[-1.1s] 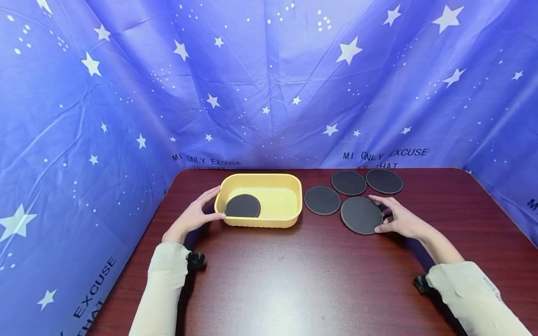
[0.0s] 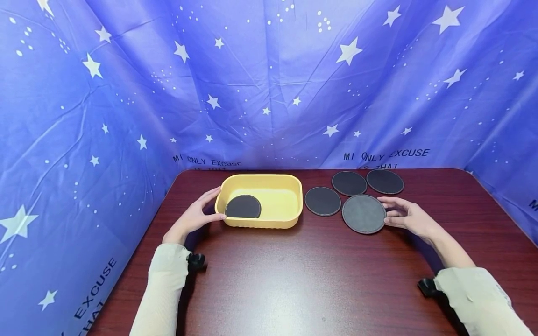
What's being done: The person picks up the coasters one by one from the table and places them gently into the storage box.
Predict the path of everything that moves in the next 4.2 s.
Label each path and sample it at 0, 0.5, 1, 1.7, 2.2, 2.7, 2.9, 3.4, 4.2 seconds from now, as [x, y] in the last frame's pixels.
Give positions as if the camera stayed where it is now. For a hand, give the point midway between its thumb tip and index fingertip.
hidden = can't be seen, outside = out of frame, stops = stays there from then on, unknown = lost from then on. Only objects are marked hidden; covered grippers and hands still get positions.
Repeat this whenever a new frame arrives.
round black coaster: [364, 214] [363, 213] [361, 211] [355, 206] [347, 203] [340, 197] [338, 196] [329, 192] [316, 190]
right hand: [385, 210] [386, 209] [385, 206] [378, 201] [370, 197] [363, 193] [361, 192] [351, 188] [338, 185]

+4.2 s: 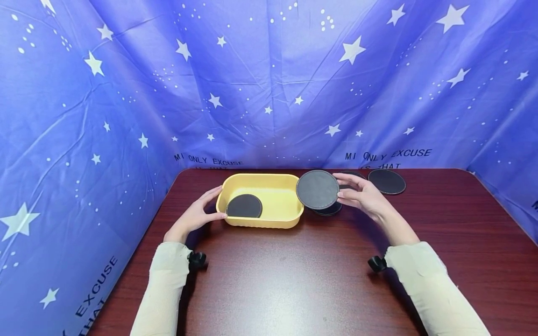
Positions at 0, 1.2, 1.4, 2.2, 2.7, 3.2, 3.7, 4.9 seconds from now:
round black coaster: [318, 189] [300, 189] [295, 188] [273, 189] [263, 191] [256, 193] [252, 198] [247, 205]
right hand: [340, 185] [322, 183] [317, 183] [294, 184] [284, 186] [276, 188] [270, 192] [265, 200]

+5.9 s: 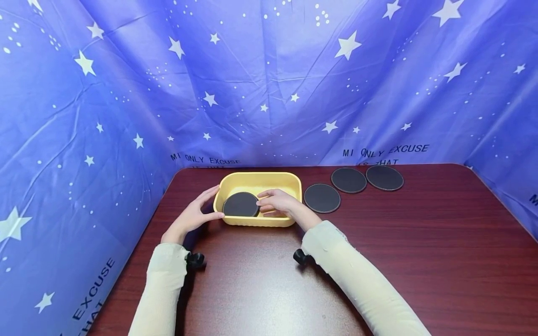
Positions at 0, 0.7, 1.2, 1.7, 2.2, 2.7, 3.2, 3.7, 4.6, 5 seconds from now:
right hand: [260, 200] [262, 197] [262, 193] [267, 189] [276, 180] [290, 171] [307, 165] [322, 168] [329, 185] [328, 191]

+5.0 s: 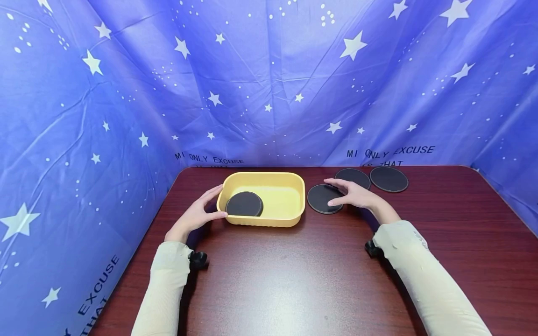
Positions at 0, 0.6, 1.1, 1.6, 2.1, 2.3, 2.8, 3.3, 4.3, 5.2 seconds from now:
round black coaster: [325, 199] [325, 198] [324, 198] [324, 198] [326, 197] [327, 197] [329, 195] [330, 188] [323, 180] [305, 182]
right hand: [332, 192] [331, 200] [330, 199] [332, 195] [339, 192] [342, 192] [346, 188] [348, 183] [342, 176] [323, 177]

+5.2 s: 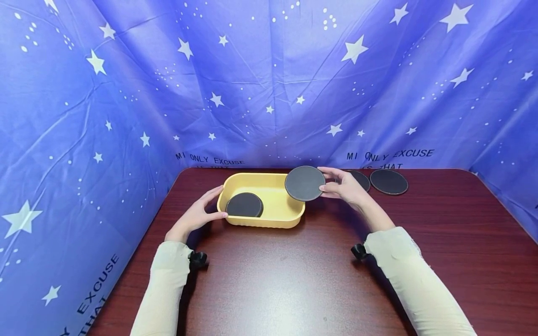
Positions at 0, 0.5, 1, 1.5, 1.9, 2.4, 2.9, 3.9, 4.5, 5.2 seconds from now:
round black coaster: [305, 183] [295, 185] [286, 187] [277, 189] [270, 192] [262, 196] [259, 200] [253, 204] [245, 205] [245, 205]
right hand: [324, 179] [312, 180] [302, 181] [293, 184] [286, 185] [278, 189] [273, 193] [270, 200] [264, 203] [264, 200]

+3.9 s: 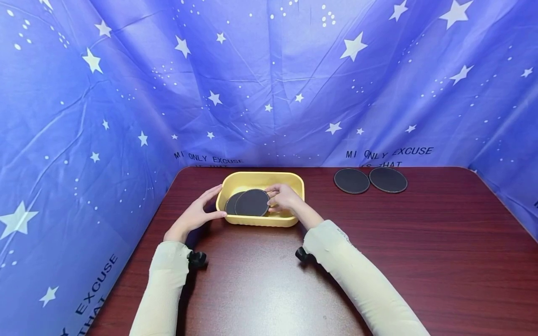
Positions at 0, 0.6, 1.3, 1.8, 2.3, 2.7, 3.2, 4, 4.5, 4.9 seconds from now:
right hand: [269, 199] [263, 202] [263, 199] [266, 193] [272, 187] [284, 182] [307, 175] [356, 171] [376, 165] [394, 162]

